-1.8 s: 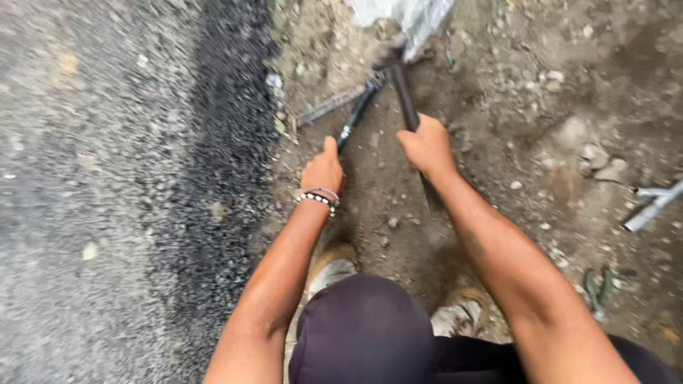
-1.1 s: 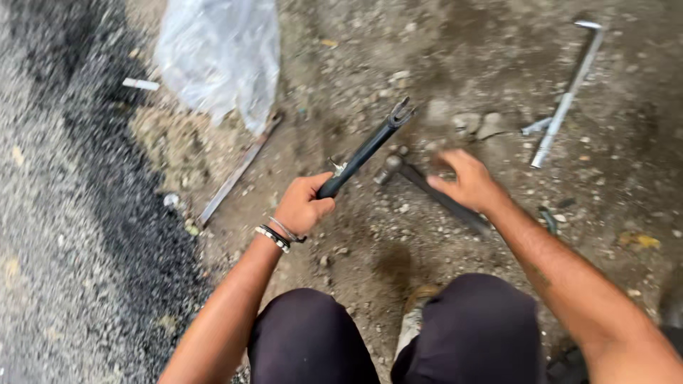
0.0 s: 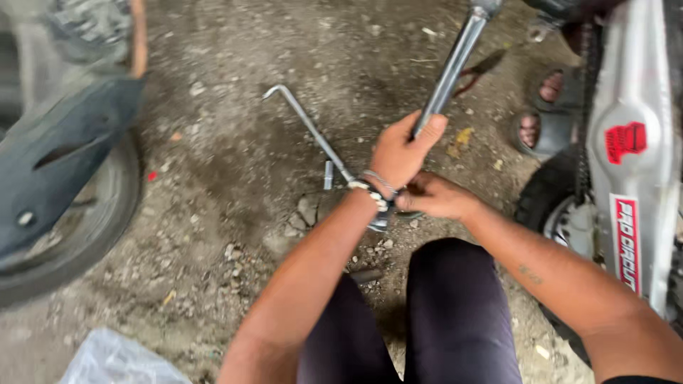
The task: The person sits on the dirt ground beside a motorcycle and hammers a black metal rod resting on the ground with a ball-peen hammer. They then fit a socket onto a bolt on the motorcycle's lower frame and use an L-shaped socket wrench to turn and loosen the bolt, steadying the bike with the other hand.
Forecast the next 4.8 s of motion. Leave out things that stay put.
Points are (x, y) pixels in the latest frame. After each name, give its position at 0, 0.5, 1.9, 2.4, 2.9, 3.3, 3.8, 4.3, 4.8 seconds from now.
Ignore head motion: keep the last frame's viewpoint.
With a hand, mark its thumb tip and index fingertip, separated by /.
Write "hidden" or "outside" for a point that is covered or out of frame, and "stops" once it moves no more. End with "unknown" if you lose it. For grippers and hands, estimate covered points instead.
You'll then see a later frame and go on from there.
black metal rod with forked end: (435, 105) (490, 133) (487, 128) stops
left hand: (444, 124)/(434, 133) (493, 134)/(499, 147) (493, 115)/(497, 141) (493, 111)/(495, 141) (493, 115)/(496, 141) (496, 115)/(498, 140) (496, 113)/(497, 140) (492, 111)/(491, 141) (497, 112)/(498, 140)
right hand: (401, 204)/(392, 186) (457, 194)/(459, 186) (457, 194)/(458, 190) (454, 185)/(453, 188) (455, 186)/(454, 185) (460, 189)/(458, 188) (461, 187)/(454, 187) (453, 188)/(446, 188) (460, 189)/(455, 190)

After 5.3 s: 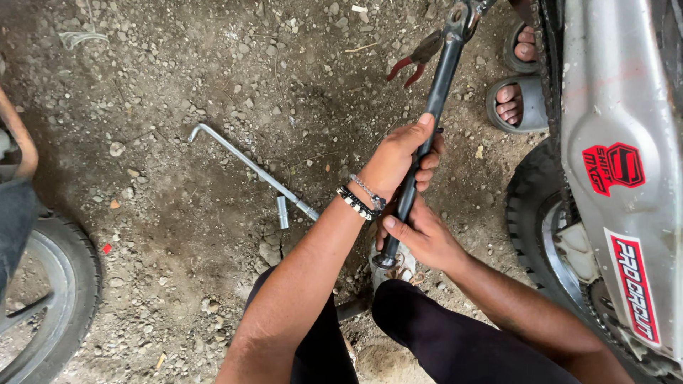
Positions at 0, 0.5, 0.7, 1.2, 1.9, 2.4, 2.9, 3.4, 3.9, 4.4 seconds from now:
black metal rod with forked end: (428, 130) (448, 129) (417, 143) (262, 266) outside outside outside outside outside outside
ball-peen hammer: (353, 308) (353, 308) (353, 308) (353, 308) (274, 352) (283, 349) outside outside outside outside
left hand: (428, 115)/(435, 152) (450, 117)/(461, 148) (422, 128)/(425, 161) (271, 272)/(263, 274) outside outside outside outside outside outside
right hand: (389, 220)/(389, 211) (422, 217)/(421, 209) (395, 233)/(384, 213) (384, 276)/(375, 260) (319, 284)/(309, 274) (315, 283)/(299, 275) outside/(288, 381) outside outside outside

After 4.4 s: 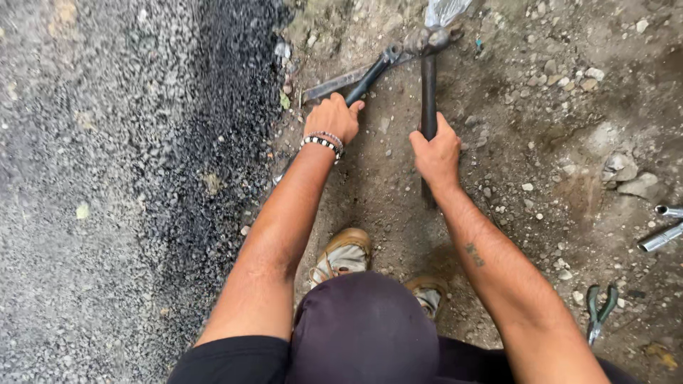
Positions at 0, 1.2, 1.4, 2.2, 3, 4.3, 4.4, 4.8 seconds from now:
black metal rod with forked end: (341, 109) (355, 121) (355, 121) (321, 143) (358, 125) (337, 132) stops
ball-peen hammer: (429, 107) (418, 112) (438, 103) (411, 140) (429, 121) (466, 71) (565, 92) (438, 102)
left hand: (362, 103)/(337, 110) (371, 110)/(349, 119) (368, 113)/(347, 119) (323, 158)/(308, 140) (359, 123)/(353, 132) (333, 137)/(329, 135) (333, 139)/(329, 138) (341, 134)/(333, 133)
right hand: (416, 132)/(423, 131) (407, 130)/(409, 117) (422, 125)/(425, 123) (394, 164)/(397, 160) (407, 145)/(412, 140) (429, 109)/(429, 105) (465, 103)/(471, 96) (425, 132)/(433, 131)

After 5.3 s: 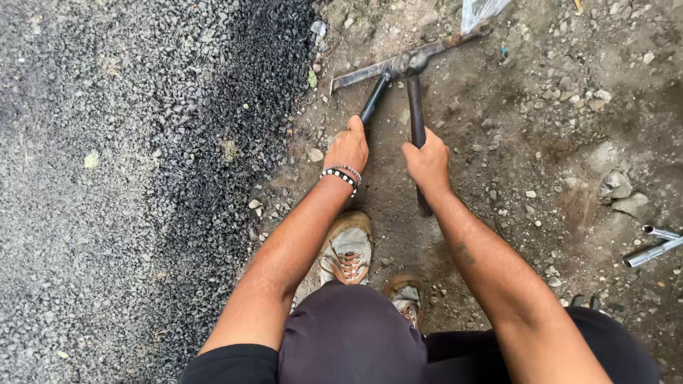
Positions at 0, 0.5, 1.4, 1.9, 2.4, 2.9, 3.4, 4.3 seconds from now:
black metal rod with forked end: (359, 125) (362, 124) (371, 142) (372, 140) (372, 138) (372, 145) (374, 145) (368, 130)
ball-peen hammer: (417, 126) (472, 88) (433, 131) (426, 115) (425, 106) (438, 107) (468, 83) (431, 121)
left hand: (358, 125)/(353, 127) (356, 135)/(354, 129) (378, 122)/(380, 139) (374, 111)/(379, 140) (377, 105)/(379, 135) (373, 122)/(377, 150) (376, 123)/(379, 153) (369, 134)/(361, 117)
right hand: (408, 144)/(413, 141) (434, 121)/(432, 102) (417, 153)/(419, 151) (416, 138)/(417, 137) (415, 124)/(421, 125) (427, 132)/(431, 131) (439, 107)/(437, 102) (424, 145)/(427, 145)

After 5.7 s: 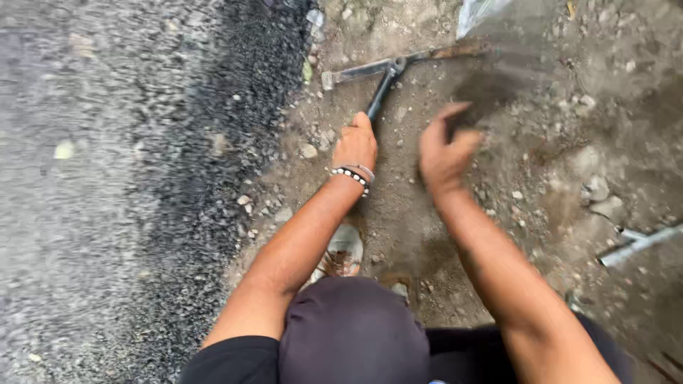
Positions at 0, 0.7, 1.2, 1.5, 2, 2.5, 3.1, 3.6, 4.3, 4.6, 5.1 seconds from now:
black metal rod with forked end: (365, 126) (363, 133) (425, 131) (566, 166) (655, 383) outside outside outside outside outside outside
ball-peen hammer: (480, 98) (438, 81) (479, 195) (460, 218) (452, 222) stops
left hand: (364, 123)/(362, 122) (360, 132)/(355, 135) (422, 145)/(420, 145) (551, 179)/(546, 179) outside/(650, 380) outside outside outside outside outside outside
right hand: (428, 115)/(433, 107) (432, 115)/(437, 108) (478, 242)/(517, 193) (497, 253)/(503, 233) (599, 372)/(598, 365) outside outside outside outside outside outside

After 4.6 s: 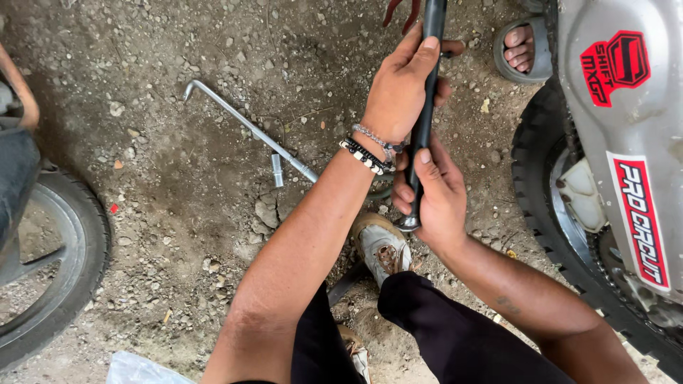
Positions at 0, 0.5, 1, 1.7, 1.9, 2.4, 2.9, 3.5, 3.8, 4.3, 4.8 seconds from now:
black metal rod with forked end: (426, 101) (422, 100) (442, 95) (427, 95) (441, 99) (440, 97) (453, 93) (475, 80) (482, 127) (501, 107) (475, 122)
left hand: (429, 45)/(438, 19) (427, 37)/(442, 18) (449, 35)/(459, 28) (429, 36)/(447, 30) (445, 33)/(462, 31) (220, 284)/(239, 263) outside (295, 173)/(295, 168) (289, 183)/(306, 167) (311, 171)/(314, 172) (314, 172)/(316, 167)
right hand: (427, 153)/(416, 127) (421, 150)/(416, 115) (449, 148)/(433, 131) (423, 150)/(416, 128) (441, 150)/(432, 122) (431, 141)/(426, 116) (438, 101)/(438, 95) (460, 122)/(460, 115) (462, 143)/(470, 136) (473, 144)/(479, 140) (453, 143)/(461, 139)

